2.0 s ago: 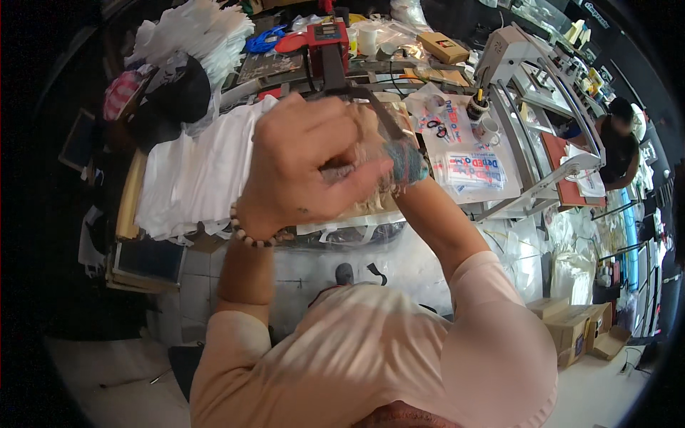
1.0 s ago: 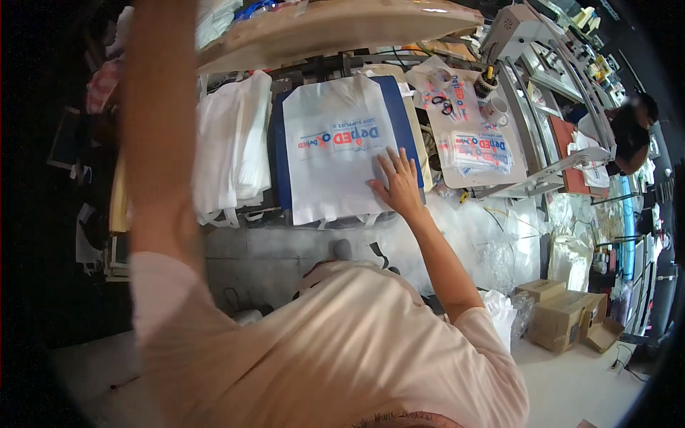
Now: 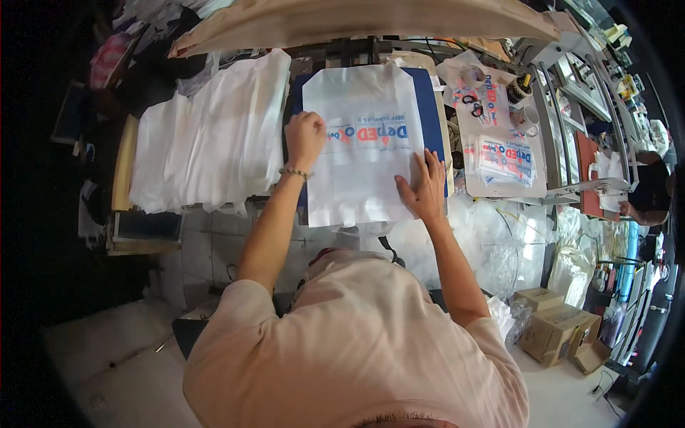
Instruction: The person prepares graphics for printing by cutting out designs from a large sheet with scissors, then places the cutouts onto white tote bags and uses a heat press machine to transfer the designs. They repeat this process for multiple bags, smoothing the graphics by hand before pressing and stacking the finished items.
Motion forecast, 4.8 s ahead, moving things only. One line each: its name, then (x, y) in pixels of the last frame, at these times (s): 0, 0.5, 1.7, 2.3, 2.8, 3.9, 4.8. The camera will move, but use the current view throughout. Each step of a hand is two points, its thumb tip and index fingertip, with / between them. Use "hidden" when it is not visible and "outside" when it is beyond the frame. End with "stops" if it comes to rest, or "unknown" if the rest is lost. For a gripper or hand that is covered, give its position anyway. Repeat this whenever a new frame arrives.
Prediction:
left hand: (330, 133)/(325, 130) (353, 140)/(352, 141) (372, 120)/(370, 120) (368, 114)/(366, 111) (356, 143)/(355, 147) (394, 124)/(391, 123) (350, 123)/(346, 118)

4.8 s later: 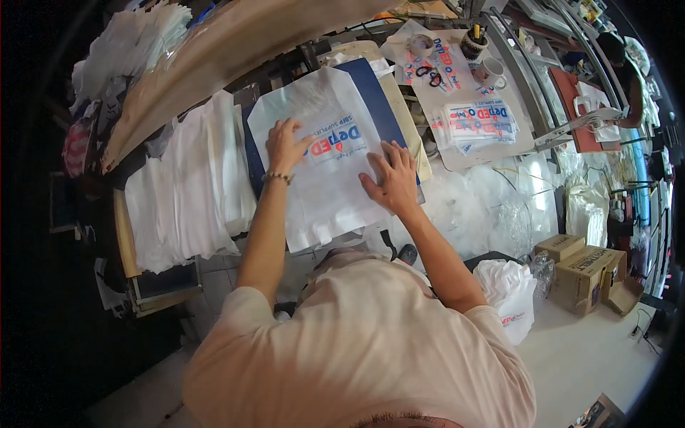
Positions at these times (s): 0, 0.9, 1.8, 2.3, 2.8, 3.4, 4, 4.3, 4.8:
white tote bag: (323, 158) (323, 158) (323, 158) (323, 158) (323, 158) (324, 163) (511, 226) (527, 320) (506, 316)
translucent transfer film: (320, 140) (320, 140) (320, 140) (327, 136) (316, 131) (273, 133) hidden hidden hidden
left hand: (307, 138)/(301, 135) (340, 123)/(337, 121) (350, 153)/(347, 152) (325, 123)/(321, 123) (319, 119)/(316, 124) (248, 109)/(249, 111) (290, 254)/(288, 254) (297, 261)/(295, 260) (331, 244)/(319, 256)
right hand: (366, 176)/(373, 155) (366, 177)/(374, 154) (375, 175)/(379, 151) (374, 175)/(377, 154) (374, 176)/(378, 155) (368, 171)/(375, 149) (511, 250)/(516, 253) (506, 313)/(512, 316) (496, 320)/(489, 336)

